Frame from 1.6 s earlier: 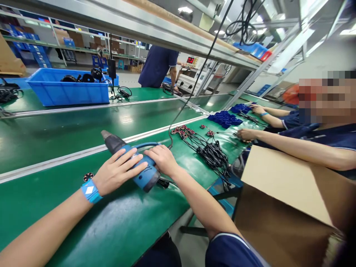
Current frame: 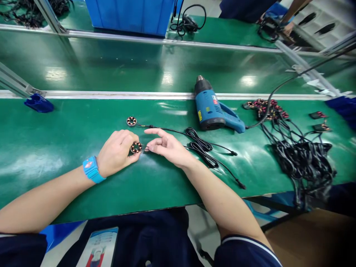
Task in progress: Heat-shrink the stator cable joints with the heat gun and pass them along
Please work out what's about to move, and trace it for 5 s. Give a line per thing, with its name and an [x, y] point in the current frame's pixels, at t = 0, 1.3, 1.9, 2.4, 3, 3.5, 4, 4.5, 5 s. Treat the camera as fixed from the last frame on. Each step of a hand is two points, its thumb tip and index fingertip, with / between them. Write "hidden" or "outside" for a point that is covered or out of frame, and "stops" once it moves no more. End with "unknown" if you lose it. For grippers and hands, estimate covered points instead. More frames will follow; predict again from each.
blue heat gun: [210, 110] [210, 110] [210, 110] [210, 110] [210, 110] [210, 110] [214, 102] [206, 98] [210, 98]
stator with black cable: [189, 134] [191, 133] [185, 132] [199, 141] [270, 152] [284, 162] [282, 154] [283, 141] hidden
stator with black cable: [195, 149] [200, 148] [192, 143] [208, 159] [277, 167] [295, 175] [291, 169] [271, 156] hidden
left hand: [138, 148]/[137, 144] [134, 139]/[136, 130] [134, 152]/[130, 144] [132, 151]/[133, 147] [187, 150]/[192, 148] [238, 124]/[239, 105] [217, 115]/[212, 104] [211, 111]/[207, 98] [212, 112]/[206, 98]
right hand: [150, 150]/[145, 133] [155, 143]/[144, 131] [186, 147]/[190, 134] [213, 165]/[218, 159] [269, 169]/[282, 170] [220, 165]/[240, 146] [203, 153]/[200, 138] [230, 112]/[240, 100] [242, 135]/[249, 135]

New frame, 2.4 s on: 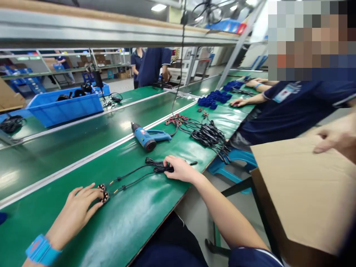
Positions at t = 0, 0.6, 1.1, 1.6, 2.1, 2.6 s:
blue heat gun: [146, 139] [146, 139] [146, 139] [145, 135] [139, 135] [141, 134]
stator with black cable: [148, 162] [184, 145] [189, 147] [186, 144] [191, 135] hidden
stator with black cable: [156, 171] [190, 151] [197, 151] [194, 149] [194, 145] hidden
left hand: [103, 202]/[104, 199] [145, 173]/[149, 170] [157, 141]/[153, 132] [153, 140]/[148, 135] [148, 140]/[143, 133] [149, 140]/[142, 134]
right hand: [167, 172]/[166, 166] [196, 154]/[200, 151] [170, 170]/[169, 151] [158, 168]/[149, 159] [159, 134]/[159, 127] [175, 143]/[178, 141]

